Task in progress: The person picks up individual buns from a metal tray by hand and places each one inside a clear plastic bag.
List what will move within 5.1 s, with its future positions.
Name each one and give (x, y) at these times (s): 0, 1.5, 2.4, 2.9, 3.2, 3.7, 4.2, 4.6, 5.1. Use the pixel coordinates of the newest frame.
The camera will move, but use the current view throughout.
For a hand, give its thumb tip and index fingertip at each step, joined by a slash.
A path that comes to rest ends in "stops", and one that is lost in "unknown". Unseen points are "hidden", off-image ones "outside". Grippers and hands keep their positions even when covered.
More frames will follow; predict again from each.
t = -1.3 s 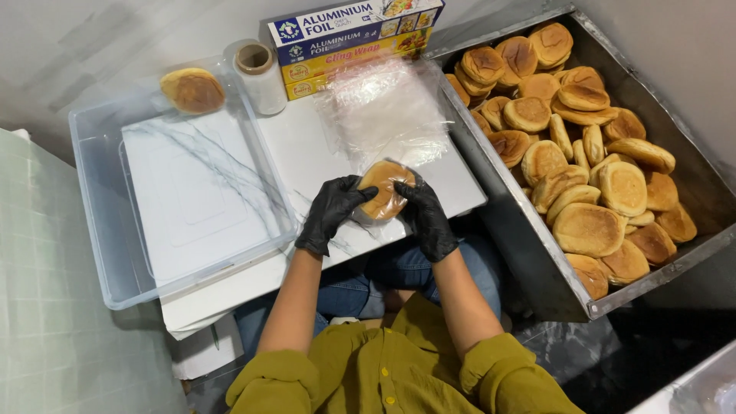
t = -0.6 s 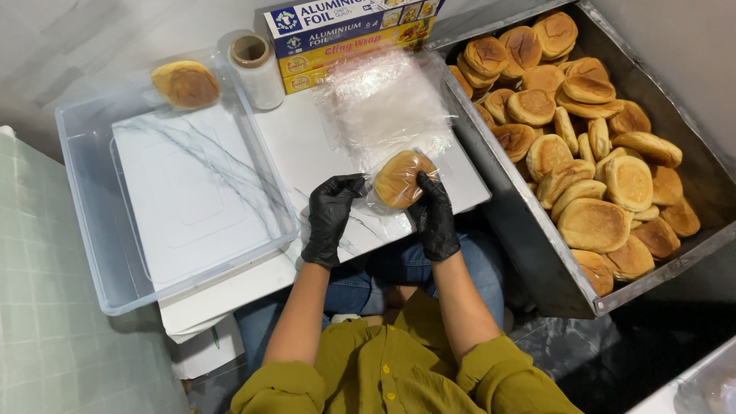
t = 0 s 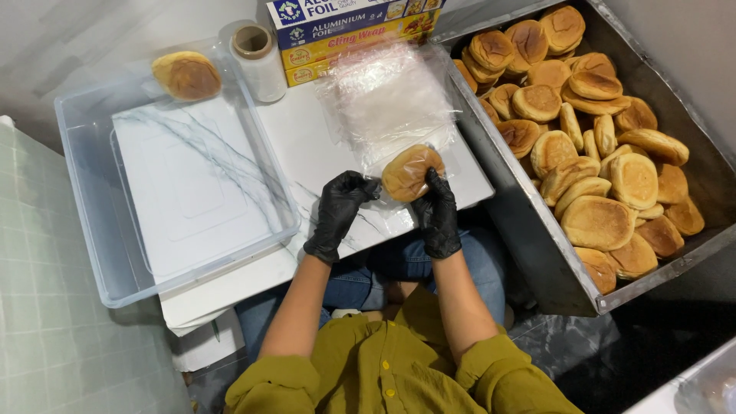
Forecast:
bun in clear plastic bag: (412, 174) (373, 169) (378, 184) (376, 184) (378, 185) (378, 186) (395, 170) stops
left hand: (380, 186)/(372, 185) (362, 168)/(354, 161) (366, 176)/(360, 171) (364, 175)/(359, 172) (365, 175)/(360, 172) (367, 178)/(360, 172) (340, 262)/(336, 235) (291, 282)/(300, 257) (284, 276)/(294, 250)
right hand: (431, 172)/(429, 163) (423, 168)/(422, 145) (415, 162)/(425, 165) (439, 159)/(425, 153) (418, 163)/(422, 165) (394, 186)/(405, 153) (401, 178)/(422, 153) (405, 177)/(425, 153) (401, 178)/(418, 156)

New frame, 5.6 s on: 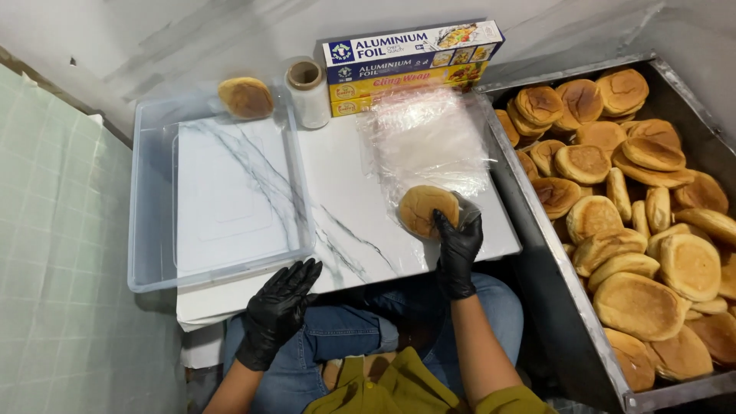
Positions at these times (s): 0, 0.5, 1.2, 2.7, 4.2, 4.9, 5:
bun in clear plastic bag: (428, 212) (429, 214) (428, 209) (414, 214) (447, 178) (393, 170) (393, 181)
left hand: (310, 292)/(318, 265) (333, 295)/(325, 259) (318, 264)/(338, 241) (363, 274)/(358, 255) (410, 181)/(381, 140) (372, 151)/(368, 159) (371, 161)/(367, 175)
right hand: (435, 214)/(454, 196) (434, 211)/(460, 199) (429, 206)/(452, 195) (424, 208)/(433, 195) (463, 172)/(472, 158) (408, 163)/(415, 150) (405, 172)/(413, 161)

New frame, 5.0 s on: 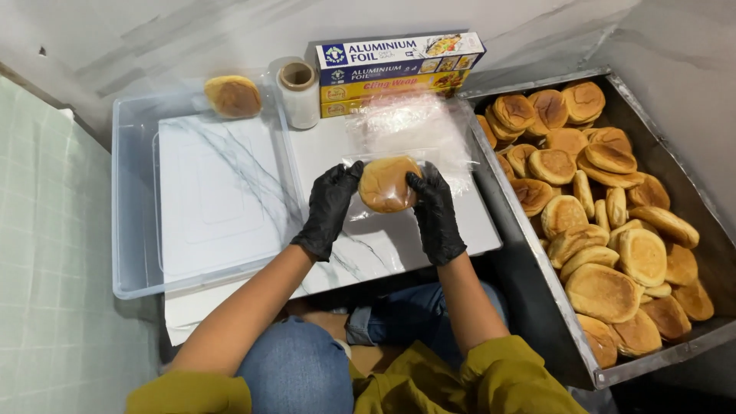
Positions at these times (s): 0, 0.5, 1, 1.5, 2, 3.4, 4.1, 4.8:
bun in clear plastic bag: (390, 184) (385, 203) (383, 205) (383, 208) (394, 206) (380, 200) (380, 203) (389, 216)
left hand: (366, 165)/(361, 178) (390, 194)/(372, 198) (387, 213)/(376, 198) (381, 210)/(371, 198) (361, 184)/(361, 185) (376, 204)/(367, 197) (378, 210)/(369, 203) (390, 220)/(379, 210)
right hand: (405, 176)/(411, 165) (397, 196)/(408, 188) (415, 191)/(415, 185) (397, 211)/(408, 194) (409, 207)/(419, 200) (418, 204)/(433, 185) (418, 201)/(428, 195) (424, 196)/(431, 188)

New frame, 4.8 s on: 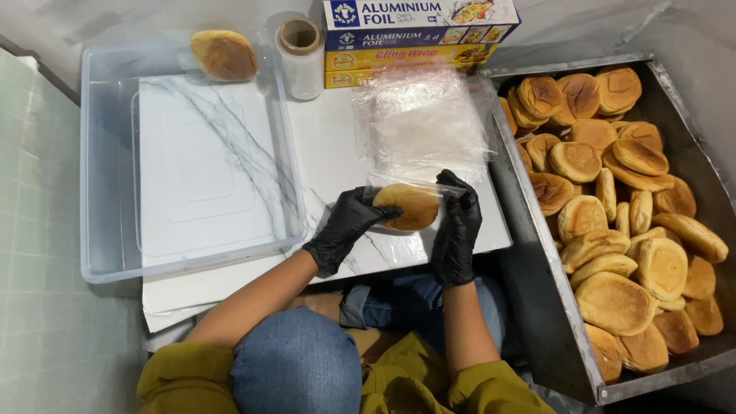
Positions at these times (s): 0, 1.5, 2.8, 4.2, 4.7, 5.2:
bun in clear plastic bag: (406, 207) (427, 224) (211, 64) (228, 46) (235, 59) (235, 59)
left hand: (407, 211)/(395, 198) (424, 227)/(420, 166) (197, 64)/(201, 29) (245, 87)/(236, 82) (409, 127)/(411, 108) (432, 128)/(429, 98)
right hand: (449, 190)/(456, 181) (426, 228)/(451, 177) (495, 194)/(469, 171) (499, 188)/(469, 170) (506, 196)/(468, 174) (457, 194)/(462, 190)

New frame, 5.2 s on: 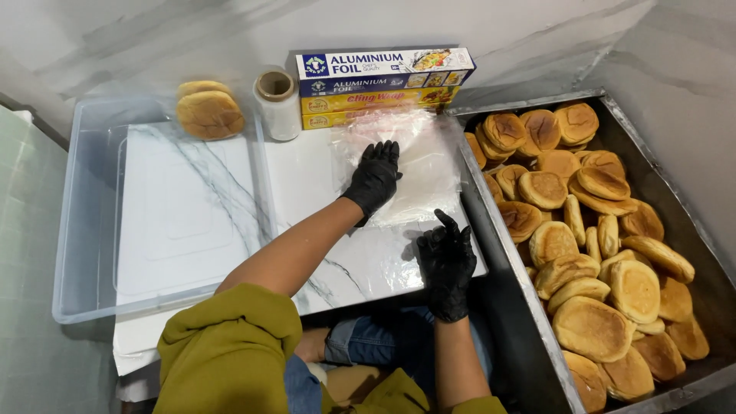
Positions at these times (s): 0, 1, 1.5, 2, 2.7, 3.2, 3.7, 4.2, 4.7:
clear plastic bag: (403, 184) (381, 272) (381, 276) (377, 288) (351, 238) (414, 253) (357, 250) (367, 282) (376, 269)
left hand: (403, 173)/(398, 146) (383, 247)/(346, 190) (364, 247)/(357, 248) (363, 253)/(359, 233) (343, 240)/(331, 249) (350, 290)/(348, 234) (335, 232)/(338, 202) (345, 244)/(349, 235) (344, 245)/(343, 245)
right hand: (423, 236)/(428, 232) (407, 249)/(405, 239) (403, 245)/(406, 246) (399, 242)/(400, 243) (376, 306)/(401, 240) (411, 273)/(439, 228) (389, 268)/(403, 223) (405, 246)/(393, 224) (407, 246)/(412, 236)

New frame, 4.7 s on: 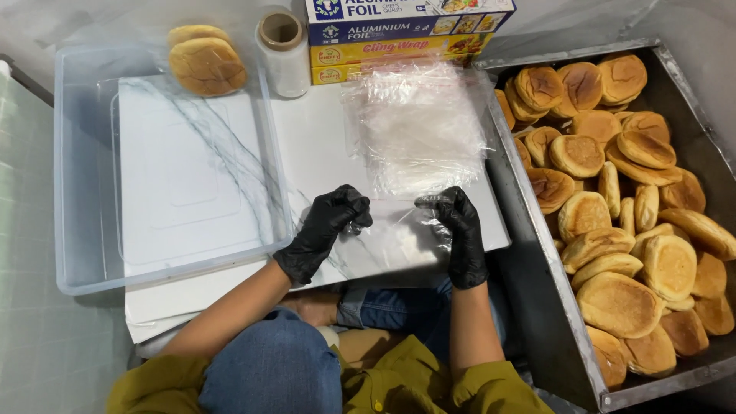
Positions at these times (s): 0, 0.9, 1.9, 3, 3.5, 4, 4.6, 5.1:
clear plastic bag: (399, 230) (412, 214) (414, 226) (423, 231) (414, 237) (398, 238) (370, 256) (370, 254)
golden bun: (597, 246) (597, 246) (597, 246) hidden (595, 246) (535, 182) (372, 197) (364, 200)
left hand: (366, 204)/(365, 204) (380, 210)/(366, 167) (376, 211)/(369, 211) (378, 213)/(374, 203) (364, 213)/(378, 189) (352, 208)/(366, 202) (383, 225)/(362, 206) (362, 199)/(355, 197)
right hand: (435, 208)/(440, 197) (456, 194)/(474, 173) (444, 213)/(459, 173) (588, 246)/(581, 209) (602, 250)/(598, 225) (556, 185)/(578, 182) (385, 187)/(394, 161) (366, 215)/(390, 161)

